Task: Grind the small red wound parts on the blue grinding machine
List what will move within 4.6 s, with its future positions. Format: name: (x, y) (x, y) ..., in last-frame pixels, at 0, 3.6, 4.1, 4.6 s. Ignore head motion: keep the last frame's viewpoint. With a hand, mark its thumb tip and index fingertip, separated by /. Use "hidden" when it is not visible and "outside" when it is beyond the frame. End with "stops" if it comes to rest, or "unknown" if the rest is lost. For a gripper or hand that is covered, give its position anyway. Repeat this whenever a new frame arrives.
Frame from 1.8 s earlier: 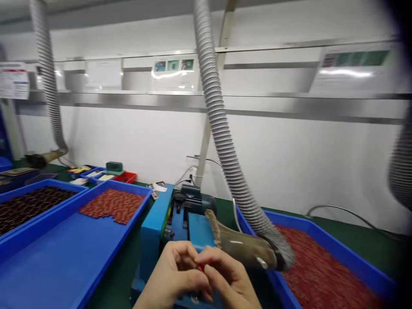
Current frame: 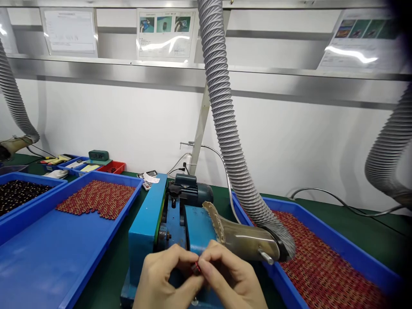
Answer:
small red wound ring part: (196, 268) hidden (189, 255) (194, 257)

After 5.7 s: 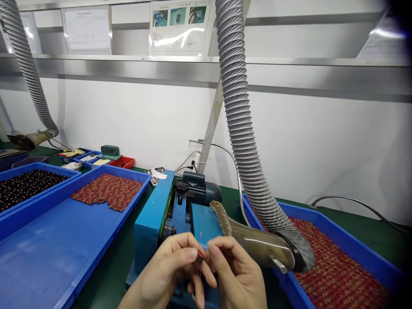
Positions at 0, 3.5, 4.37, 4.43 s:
small red wound ring part: (201, 255) (207, 267) (205, 263) (205, 262)
left hand: (199, 243)/(200, 257) (213, 258)/(204, 266) (210, 254)/(203, 265) (209, 253)/(202, 266)
right hand: (210, 240)/(205, 251) (211, 251)/(209, 276) (210, 249)/(206, 273) (209, 248)/(206, 274)

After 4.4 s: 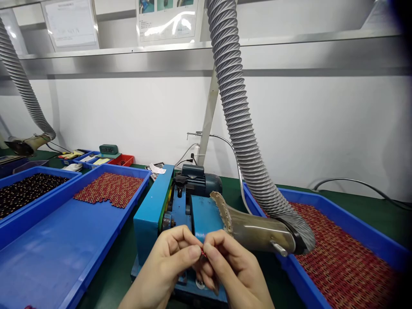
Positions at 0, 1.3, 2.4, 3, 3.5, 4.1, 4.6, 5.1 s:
small red wound ring part: (203, 252) (197, 251) (207, 260) stops
left hand: (206, 243)/(201, 255) (202, 255)/(201, 250) (228, 269)/(206, 261) (208, 251)/(204, 255) stops

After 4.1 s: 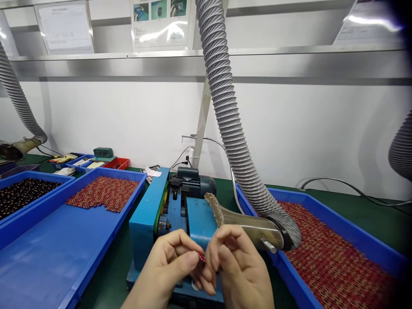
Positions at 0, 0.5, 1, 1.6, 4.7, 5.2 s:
right hand: (217, 241)/(211, 244) (203, 247)/(203, 265) (203, 248)/(202, 271) (201, 242)/(203, 265) (210, 249)/(201, 255) (213, 253)/(201, 252)

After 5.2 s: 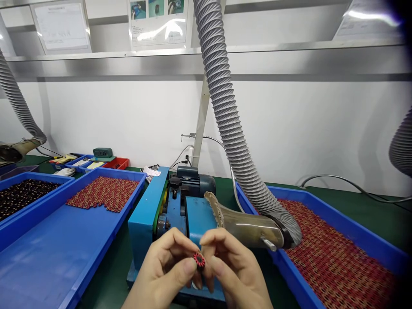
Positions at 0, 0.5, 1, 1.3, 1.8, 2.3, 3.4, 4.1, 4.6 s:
small red wound ring part: (199, 260) (194, 254) (198, 264) (200, 270) (203, 275) hidden (185, 265) hidden hidden
left hand: (201, 256)/(199, 257) (198, 255)/(205, 250) (213, 278)/(202, 275) (210, 275)/(203, 270) (213, 280)/(207, 274) (208, 276)/(199, 274) (186, 252)/(196, 268) (187, 254)/(199, 268) (184, 254)/(196, 271)

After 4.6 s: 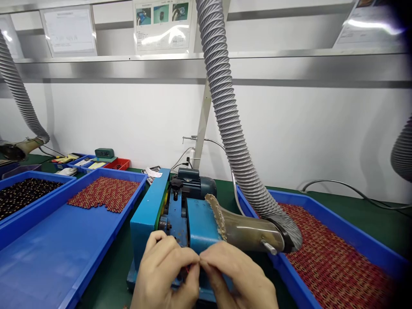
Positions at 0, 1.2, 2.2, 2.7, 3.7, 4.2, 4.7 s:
small red wound ring part: hidden hidden (186, 266) (186, 267) (186, 269) (189, 270) (182, 258)
left hand: (186, 255)/(198, 271) (186, 257)/(201, 268) (185, 253)/(196, 271) (186, 254)/(201, 267) (189, 258)/(196, 275) (188, 257)/(198, 277) (194, 252)/(198, 266)
right hand: (205, 260)/(198, 271) (205, 249)/(206, 276) (201, 263)/(197, 268) (209, 245)/(212, 281) (202, 264)/(196, 271) (209, 262)/(202, 267) (216, 242)/(215, 260)

